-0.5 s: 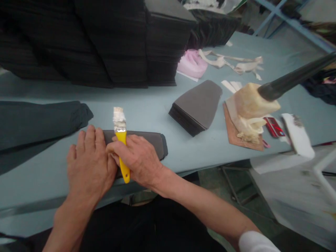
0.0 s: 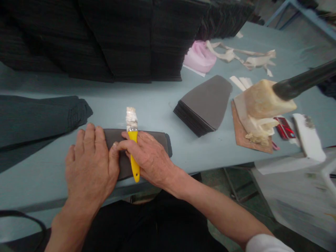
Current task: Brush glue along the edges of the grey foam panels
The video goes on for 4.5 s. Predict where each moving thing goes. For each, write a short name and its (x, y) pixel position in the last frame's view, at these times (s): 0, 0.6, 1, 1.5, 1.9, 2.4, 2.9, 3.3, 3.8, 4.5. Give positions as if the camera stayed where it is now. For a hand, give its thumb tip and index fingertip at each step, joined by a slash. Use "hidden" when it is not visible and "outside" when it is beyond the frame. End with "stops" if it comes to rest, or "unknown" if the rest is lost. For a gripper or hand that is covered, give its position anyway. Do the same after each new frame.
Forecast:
yellow-handled glue brush: (134, 143) (150, 141) (149, 140) (151, 141) (152, 141) (152, 143) (155, 142) (153, 143) (153, 141) (170, 147)
left hand: (115, 145)/(102, 125) (116, 143)/(101, 128) (120, 147)/(102, 129) (141, 148)/(135, 130) (142, 147)/(133, 130) (128, 147)/(117, 131) (128, 148)/(118, 132) (126, 148)/(116, 132) (89, 152)/(90, 132) (73, 178)/(71, 156)
right hand: (127, 152)/(116, 148) (140, 149)/(133, 145) (141, 150)/(133, 146) (145, 152)/(134, 148) (146, 152)/(137, 148) (147, 150)/(137, 149) (145, 149)/(140, 146) (143, 150)/(138, 146) (143, 151)/(139, 146) (152, 155)/(157, 145)

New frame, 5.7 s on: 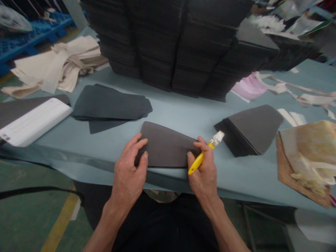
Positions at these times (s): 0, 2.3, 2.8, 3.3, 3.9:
yellow-handled glue brush: (206, 152) (193, 151) (205, 152) (205, 151) (214, 149)
right hand: (189, 154)/(192, 145) (186, 153)/(183, 142) (195, 152)/(192, 141) (196, 151)/(193, 141) (198, 151)/(198, 142)

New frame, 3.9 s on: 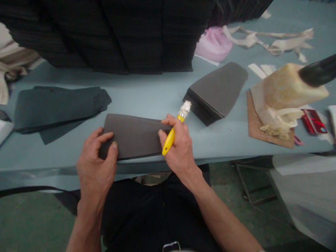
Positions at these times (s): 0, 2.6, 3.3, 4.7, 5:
yellow-handled glue brush: (177, 127) (154, 129) (153, 130) (157, 130) (157, 131)
dark tapered fabric piece: (58, 108) (58, 108) (58, 108) (75, 109) (73, 108)
left hand: (115, 143)/(113, 134) (94, 142)/(93, 135) (92, 144)/(94, 137) (61, 115)/(69, 111) (78, 125)/(74, 109)
right hand: (162, 133)/(161, 124) (141, 132)/(138, 128) (142, 136)/(139, 132) (143, 136)/(144, 131) (142, 136)/(144, 131)

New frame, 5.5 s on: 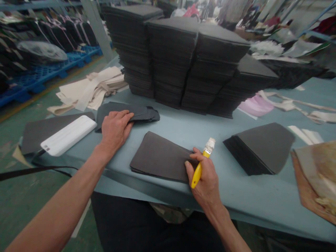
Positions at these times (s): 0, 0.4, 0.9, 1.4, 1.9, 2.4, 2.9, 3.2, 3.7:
yellow-handled glue brush: (203, 162) (203, 162) (205, 162) (189, 140) (143, 111) (140, 116) (107, 94) (123, 87) (196, 135)
dark tapered fabric piece: (128, 114) (126, 114) (124, 112) (111, 112) (117, 131) (117, 132) (80, 119) (95, 118) (144, 138)
left hand: (132, 123)/(134, 115) (134, 122)/(131, 117) (132, 115)/(128, 114) (107, 116)/(113, 120) (121, 134)/(126, 134) (121, 136)/(127, 135) (79, 147)/(111, 154) (86, 142)/(108, 139) (127, 134)/(128, 130)
right hand: (187, 163)/(189, 158) (187, 163)/(189, 158) (190, 162)/(191, 158) (169, 142)/(170, 139) (118, 115)/(135, 113) (123, 120)/(135, 120) (95, 101)/(101, 104) (103, 94)/(108, 100) (181, 136)/(189, 139)

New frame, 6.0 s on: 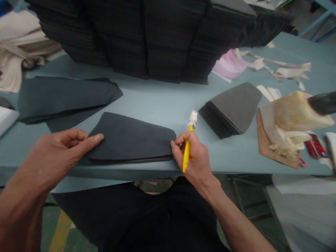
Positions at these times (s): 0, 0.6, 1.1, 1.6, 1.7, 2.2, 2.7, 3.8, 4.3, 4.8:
yellow-handled glue brush: (189, 139) (191, 142) (190, 141) (192, 142) (191, 142) (190, 143) (189, 144) (188, 148) (261, 184) (309, 167)
dark tapered fabric piece: (130, 139) (130, 137) (125, 133) (135, 135) (137, 135) (142, 137) (143, 137) (125, 140) (123, 137) (123, 137)
right hand: (174, 143)/(179, 146) (174, 146)/(181, 147) (174, 148)/(180, 148) (174, 149)/(180, 148) (174, 149)/(180, 149) (173, 148)/(181, 150) (173, 149)/(180, 150) (174, 153)/(176, 155) (258, 193)/(241, 175) outside/(293, 162)

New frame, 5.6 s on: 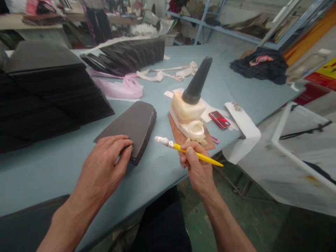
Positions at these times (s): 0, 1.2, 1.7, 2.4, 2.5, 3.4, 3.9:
yellow-handled glue brush: (188, 151) (170, 150) (170, 156) (167, 153) (167, 150) (170, 128) (169, 115)
left hand: (133, 149)/(133, 145) (122, 151)/(133, 146) stops
right hand: (186, 147)/(181, 152) (165, 142)/(164, 149) (159, 148)/(162, 155) (157, 146)/(159, 153) (158, 144)/(159, 151) (161, 124)/(162, 129) (159, 111)/(161, 117)

